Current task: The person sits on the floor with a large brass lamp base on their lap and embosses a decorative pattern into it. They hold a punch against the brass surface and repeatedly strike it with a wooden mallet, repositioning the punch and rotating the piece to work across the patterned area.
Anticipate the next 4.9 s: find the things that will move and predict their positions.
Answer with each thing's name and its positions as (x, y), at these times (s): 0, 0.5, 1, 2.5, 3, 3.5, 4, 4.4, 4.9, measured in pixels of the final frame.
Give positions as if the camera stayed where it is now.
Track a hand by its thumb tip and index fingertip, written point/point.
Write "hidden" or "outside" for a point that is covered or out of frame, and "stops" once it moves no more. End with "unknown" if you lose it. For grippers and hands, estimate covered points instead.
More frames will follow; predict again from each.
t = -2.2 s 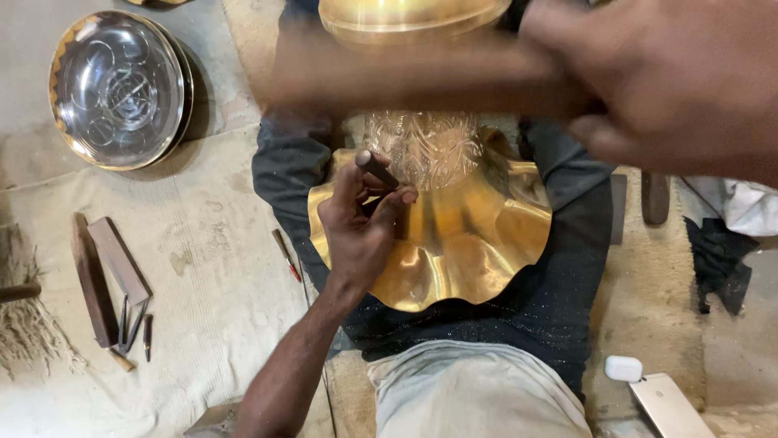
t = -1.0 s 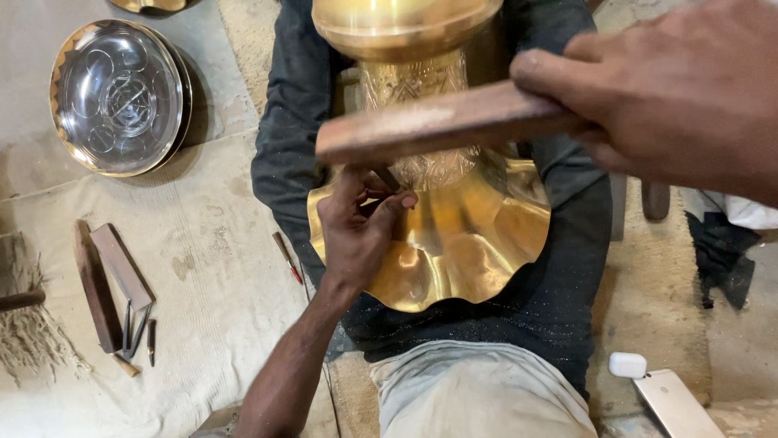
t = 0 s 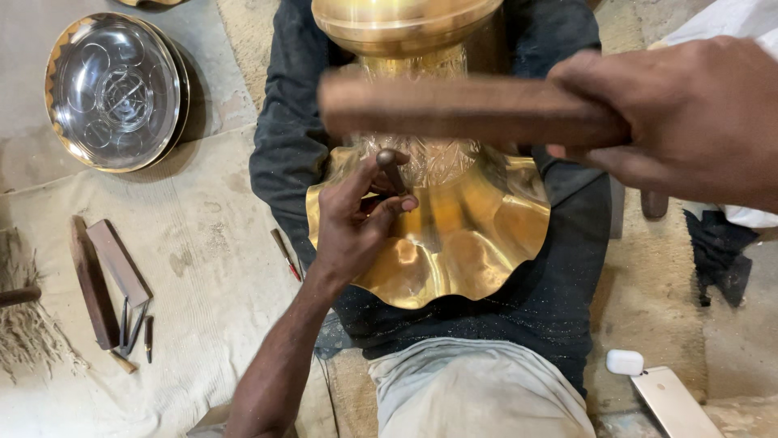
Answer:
wooden mallet stick: (480, 109) (516, 121) (582, 123) (720, 166) (609, 142) (603, 126) (593, 113) (692, 106) (673, 125)
dark metal punch: (393, 173) (412, 168) (372, 142) (467, 154) (453, 160) (450, 157) (449, 154) stops
left hand: (413, 197)/(407, 155) (417, 197)/(418, 155) (399, 166)/(394, 135) (445, 168)/(465, 142) (437, 171)/(461, 145) (433, 174)/(454, 139) (436, 176)/(459, 127) stops
right hand: (569, 155)/(564, 111) (582, 180)/(584, 131) (589, 217)/(621, 163) (640, 195)/(694, 153) (649, 198)/(659, 160) (641, 172)/(646, 132) (635, 167)/(638, 132) (633, 174)/(657, 142) (641, 169)/(650, 133)

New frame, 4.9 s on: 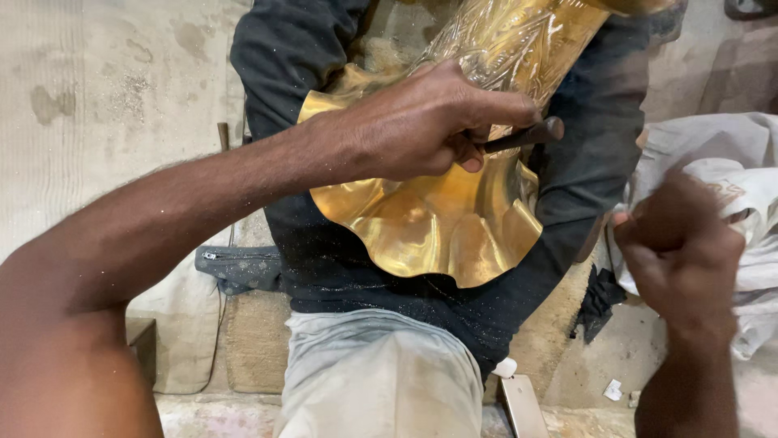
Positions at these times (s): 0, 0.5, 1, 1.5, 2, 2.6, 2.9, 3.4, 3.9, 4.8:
brass lamp base: (472, 131) (472, 131) (472, 131) (472, 131) (472, 131) (481, 112) (483, 97) (488, 108) (495, 95) (523, 97)
wooden mallet stick: (669, 201) (655, 167) (609, 155) (642, 157) (608, 236) (550, 299) (557, 296) (560, 306) (580, 321) (592, 314)
dark metal punch: (523, 136) (517, 133) (501, 139) (509, 140) (462, 182) (419, 219) (414, 208) (424, 221) (422, 237) (437, 249)
left hand: (484, 154)/(542, 117) (485, 151)/(528, 122) (480, 138)/(536, 115) (480, 167)/(523, 127) (365, 200)/(358, 197) (371, 212)/(412, 200) (367, 192)/(405, 182) (375, 206)/(416, 189) (369, 211)/(422, 196) (397, 225)/(436, 203)
right hand: (623, 224)/(650, 199) (617, 218)/(664, 184) (631, 225)/(655, 193) (617, 227)/(667, 187) (574, 249)/(584, 246) (532, 275)/(550, 266) (532, 292)/(548, 281) (540, 309)/(562, 294) (546, 307)/(570, 283) (580, 289)/(590, 257)

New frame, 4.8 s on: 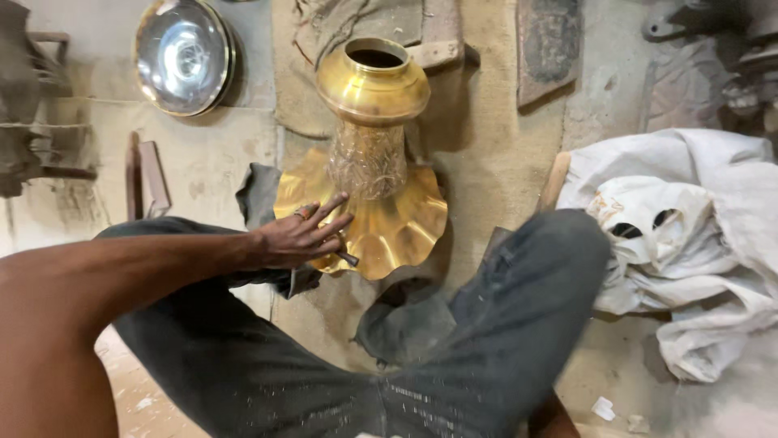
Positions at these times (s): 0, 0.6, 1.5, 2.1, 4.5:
brass lamp base: (367, 168) (371, 176) (351, 181) (357, 184) (307, 226)
dark metal punch: (346, 258) (361, 259) (351, 232) hidden (257, 274)
left hand: (320, 244)/(342, 230) (322, 245)/(345, 231) (314, 219)/(350, 213) (263, 261)/(254, 250) (292, 289)/(285, 271)
right hand: (487, 292)/(509, 267) (487, 303)/(513, 282) (276, 129)/(283, 56) (322, 127)/(312, 59) unknown

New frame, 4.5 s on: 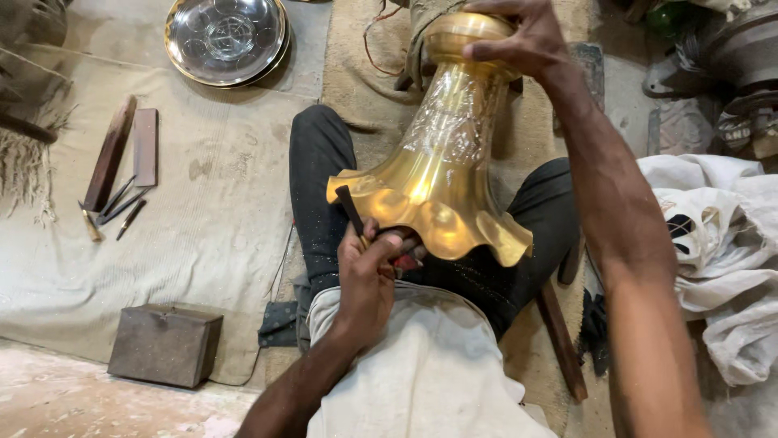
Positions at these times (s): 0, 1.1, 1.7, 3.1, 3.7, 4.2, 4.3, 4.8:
brass lamp base: (446, 146) (457, 160) (455, 164) (456, 153) stops
wooden mallet stick: (562, 343) (562, 343) hidden (562, 321) (653, 278) (696, 180) (668, 199) (674, 161)
dark metal punch: (351, 213) (426, 84) (419, 88) (354, 124) (432, 132) (466, 148) (465, 147) (471, 153)
burlap-covered wooden stand: (438, 18) (473, 31) outside (415, 49) stops
left hand: (398, 232)/(384, 215) (479, 127)/(425, 101) (484, 123)/(421, 98) (368, 144)/(370, 139) (432, 161)/(444, 137) (450, 174)/(476, 125) stops

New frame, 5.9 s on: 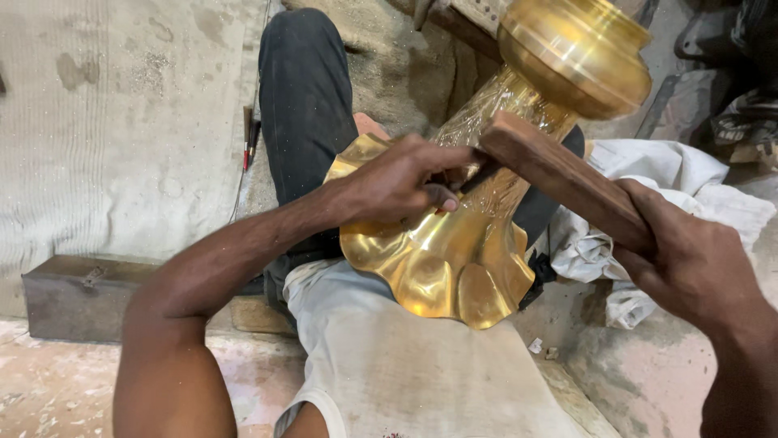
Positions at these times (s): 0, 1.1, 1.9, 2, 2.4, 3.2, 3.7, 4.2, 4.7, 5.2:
wooden mallet stick: (574, 185) (640, 187) (590, 96) (576, 100) (559, 87) (559, 124) (555, 141) (552, 148) (559, 157) (565, 161)
dark metal punch: (479, 178) (485, 195) (450, 154) (448, 153) (447, 155) (446, 155) (448, 162) (448, 168) (451, 170) (455, 174)
left hand: (456, 200)/(489, 153) (453, 215)/(493, 189) (456, 190)/(460, 130) (455, 189)/(457, 130) (453, 191)/(452, 134) (452, 190)/(457, 133) (450, 194)/(458, 135) (448, 198)/(457, 147) (447, 201)/(463, 146) (446, 205)/(467, 154)
right hand: (618, 255)/(632, 191) (593, 262)/(603, 215) (632, 174)/(659, 112) (645, 175)/(649, 116) (650, 178)/(653, 135) (640, 176)/(644, 136) (641, 180)/(642, 137) (633, 189)/(635, 160) (628, 206)/(628, 172) (616, 213)/(626, 184)

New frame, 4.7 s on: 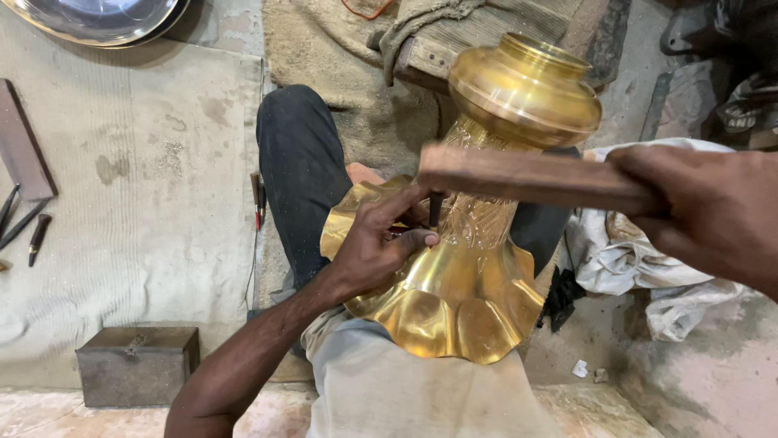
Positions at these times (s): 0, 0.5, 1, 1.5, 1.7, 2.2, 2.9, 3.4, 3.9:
wooden mallet stick: (545, 180) (553, 182) (545, 225) (570, 235) (601, 236) (555, 245) (680, 208) (628, 207) (586, 209)
dark metal punch: (435, 209) (440, 213) (443, 228) (468, 228) (468, 235) (459, 238) (468, 229) (462, 224) (459, 223)
left hand: (437, 240)/(443, 186) (435, 243)/(447, 193) (436, 247)/(449, 220) (446, 241)/(484, 212) (440, 241)/(485, 216) (438, 240)/(487, 218) (445, 239)/(485, 213) (443, 241)/(477, 204) (438, 245)/(471, 204)
right hand: (623, 219)/(616, 185) (614, 228)/(619, 197) (621, 272)/(620, 231) (602, 274)/(622, 240) (609, 262)/(625, 243) (601, 272)/(614, 253) (605, 260)/(625, 223) (608, 261)/(617, 223) (603, 248)/(615, 219)

